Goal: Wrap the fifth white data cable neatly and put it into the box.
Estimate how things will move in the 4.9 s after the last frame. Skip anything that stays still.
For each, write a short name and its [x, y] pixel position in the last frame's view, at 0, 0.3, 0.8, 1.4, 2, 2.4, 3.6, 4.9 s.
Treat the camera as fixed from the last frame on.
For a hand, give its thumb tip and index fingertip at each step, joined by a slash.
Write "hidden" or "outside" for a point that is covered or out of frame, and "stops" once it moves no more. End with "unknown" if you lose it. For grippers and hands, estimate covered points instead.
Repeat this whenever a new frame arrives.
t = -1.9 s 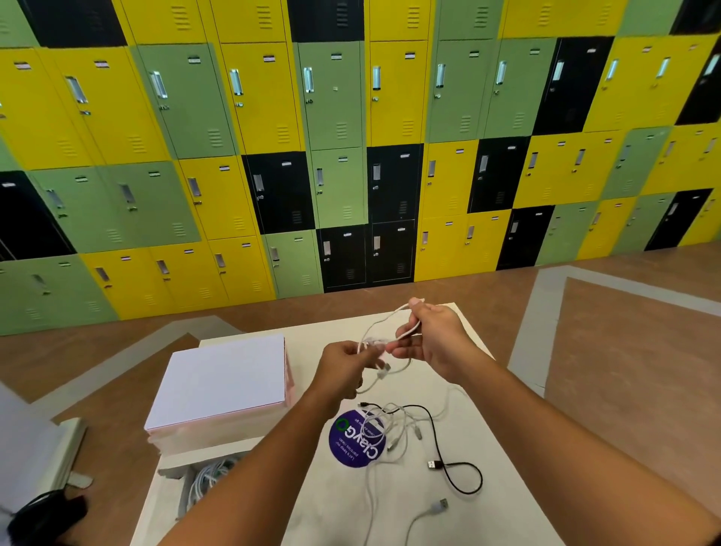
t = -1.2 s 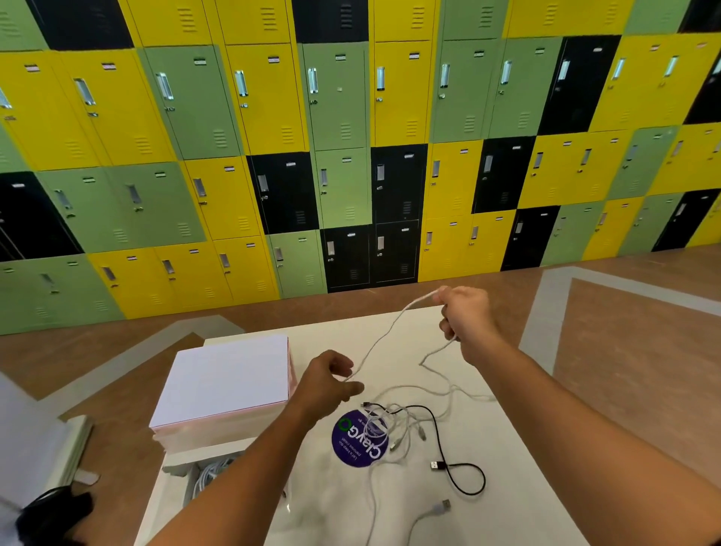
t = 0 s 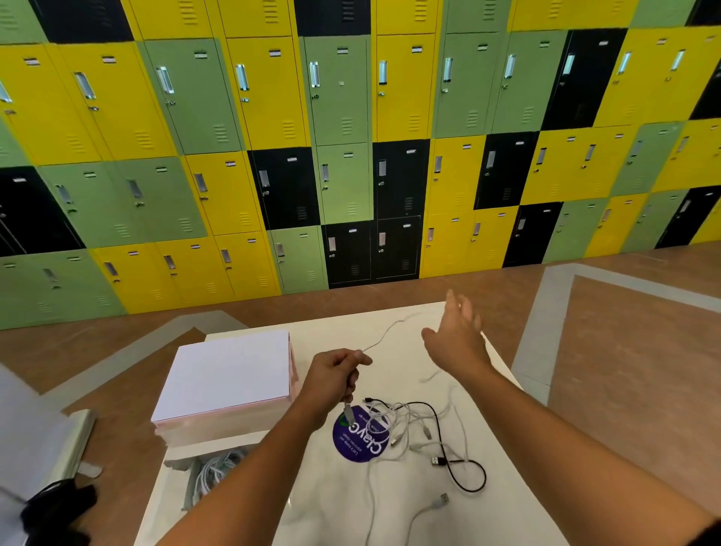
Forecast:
white data cable: [401, 322] [378, 351] [374, 378] [371, 430] [376, 414] [381, 411] [360, 411] [379, 378]
left hand: [357, 353]/[369, 366] [378, 344]/[386, 366] [361, 380]/[368, 405] [347, 383]/[349, 394] [366, 416]/[373, 435] [373, 409]/[380, 427] [343, 380]/[360, 373] [339, 361]/[340, 382]
right hand: [427, 328]/[448, 295] [386, 349]/[377, 361] [386, 378]/[382, 389] [371, 443]/[378, 466] [375, 413]/[373, 425] [385, 399]/[380, 406] [369, 431]/[377, 450] [410, 396]/[412, 423]

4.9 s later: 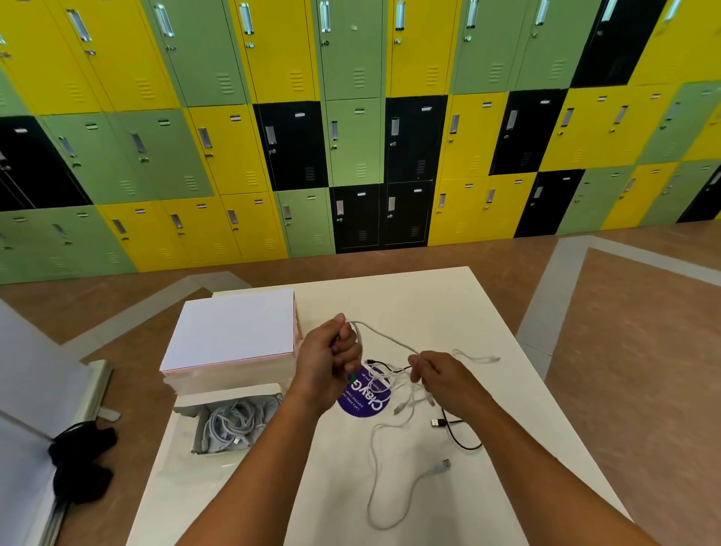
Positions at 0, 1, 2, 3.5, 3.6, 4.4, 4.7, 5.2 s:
white data cable: [383, 337] [365, 353] [382, 373] [376, 379] [379, 381] [357, 342] [362, 346] [386, 356]
left hand: [344, 319]/[344, 338] [348, 319]/[365, 318] [380, 346]/[392, 363] [370, 362]/[385, 374] [371, 363]/[386, 382] [332, 319]/[339, 332] [342, 325]/[349, 340] [373, 335]/[376, 353]
right hand: [413, 356]/[414, 382] [377, 365]/[372, 381] [386, 339]/[392, 360] [373, 367]/[377, 372] [379, 354]/[389, 357] [396, 398]/[393, 414] [395, 361]/[389, 367] [389, 333]/[395, 344]

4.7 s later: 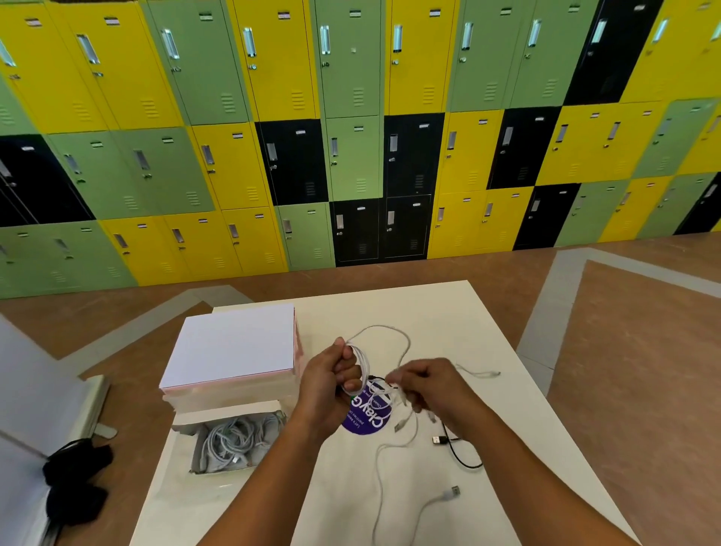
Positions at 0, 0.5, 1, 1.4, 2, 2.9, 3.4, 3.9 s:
white data cable: [362, 362] [386, 372] [380, 364] [380, 360] [353, 359] [364, 354] [353, 340] [373, 339]
left hand: [342, 341]/[349, 356] [373, 351]/[376, 370] [367, 347]/[373, 369] [364, 342]/[374, 366] [333, 330]/[344, 347] [346, 329]/[360, 342] [332, 317]/[345, 326] [353, 312]/[367, 325]
right hand: [395, 378]/[389, 383] [389, 349]/[394, 360] [368, 379]/[365, 377] [369, 375]/[367, 369] [394, 431]/[392, 427] [387, 350]/[372, 353] [389, 362]/[383, 369] [400, 338]/[395, 336]

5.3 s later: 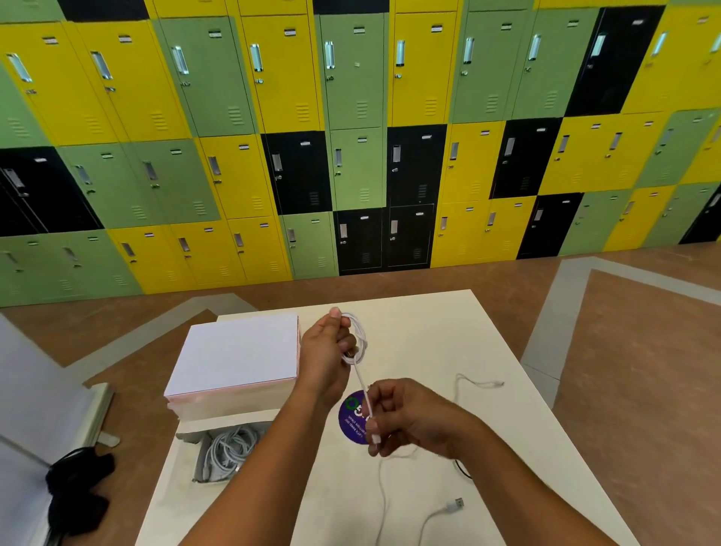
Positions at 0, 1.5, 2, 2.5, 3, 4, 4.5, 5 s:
white data cable: [354, 340] [376, 339] [380, 345] [394, 358] [379, 355] [390, 350] [387, 349] [374, 345]
left hand: [335, 312]/[350, 320] [349, 325]/[371, 334] [356, 337]/[369, 327] [387, 340]/[392, 343] [382, 340]/[388, 344] [382, 329]/[398, 331] [381, 325]/[393, 328] [364, 321]/[375, 321]
right hand: [368, 431]/[362, 415] [383, 345]/[379, 349] [394, 340]/[386, 350] [401, 350]/[399, 369] [390, 345]/[394, 354] [398, 346]/[400, 343] [395, 357]/[379, 359] [378, 360]/[380, 356]

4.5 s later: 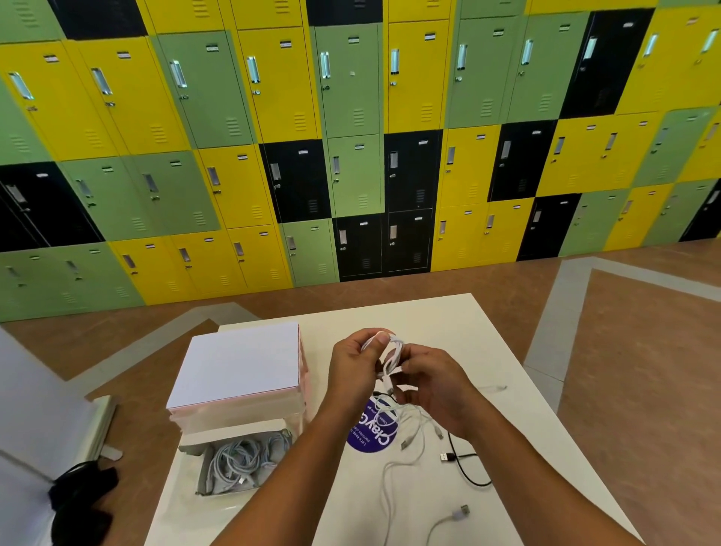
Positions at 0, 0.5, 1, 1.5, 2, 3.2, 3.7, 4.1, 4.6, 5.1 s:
white data cable: [389, 356] [376, 352] [381, 353] [373, 348] [362, 349] [379, 358] [397, 354] [384, 356] stops
left hand: [382, 332]/[394, 335] [365, 328]/[376, 328] [369, 337]/[381, 337] [351, 332]/[363, 331] [339, 334]/[345, 330] [367, 340]/[375, 344] [387, 341]/[395, 344] [367, 334]/[376, 335] [381, 344]/[387, 335] [366, 336]/[378, 335]
right hand: [397, 364]/[381, 366] [380, 368]/[382, 364] [393, 356]/[392, 352] [388, 370]/[387, 355] [363, 408]/[367, 393] [381, 365]/[372, 345] [390, 366]/[388, 356] [381, 366]/[389, 350] [395, 360]/[400, 345] [392, 362]/[395, 351]

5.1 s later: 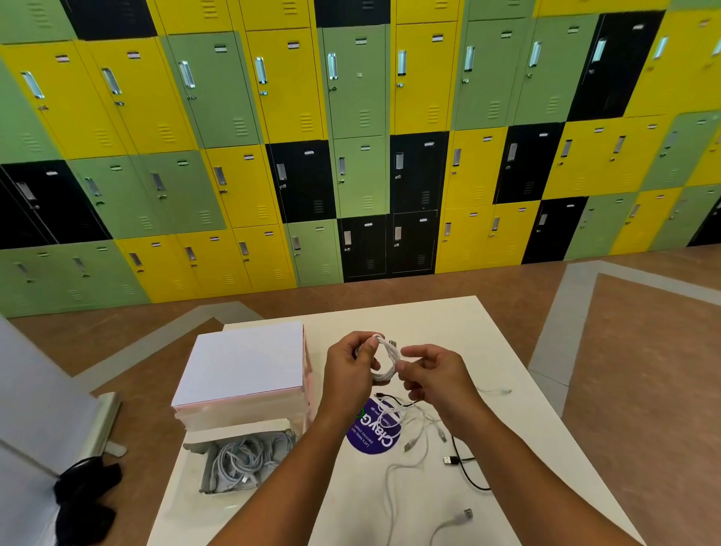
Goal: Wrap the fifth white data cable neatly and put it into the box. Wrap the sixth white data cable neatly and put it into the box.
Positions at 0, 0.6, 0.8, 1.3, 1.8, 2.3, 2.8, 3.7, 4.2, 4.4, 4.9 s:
white data cable: [384, 359] [387, 350] [387, 351] [384, 355] [359, 375] [262, 455] [245, 466] [261, 459] [257, 462] stops
left hand: [371, 337]/[383, 337] [371, 333]/[384, 336] [373, 335]/[385, 337] [368, 340]/[381, 340] [347, 366]/[343, 360] [255, 444]/[252, 434] [240, 461]/[240, 449] [252, 447]/[255, 435] [250, 453]/[254, 439] [251, 456]/[250, 439] [334, 449]/[332, 456]
right hand: [397, 363]/[400, 352] [406, 349]/[403, 351] [403, 352]/[409, 352] [397, 357]/[404, 355] [377, 370]/[379, 362] [290, 451]/[290, 445] [270, 469]/[261, 465] [277, 465]/[276, 451] [270, 473]/[266, 458] [273, 472]/[268, 457] [356, 442]/[348, 447]

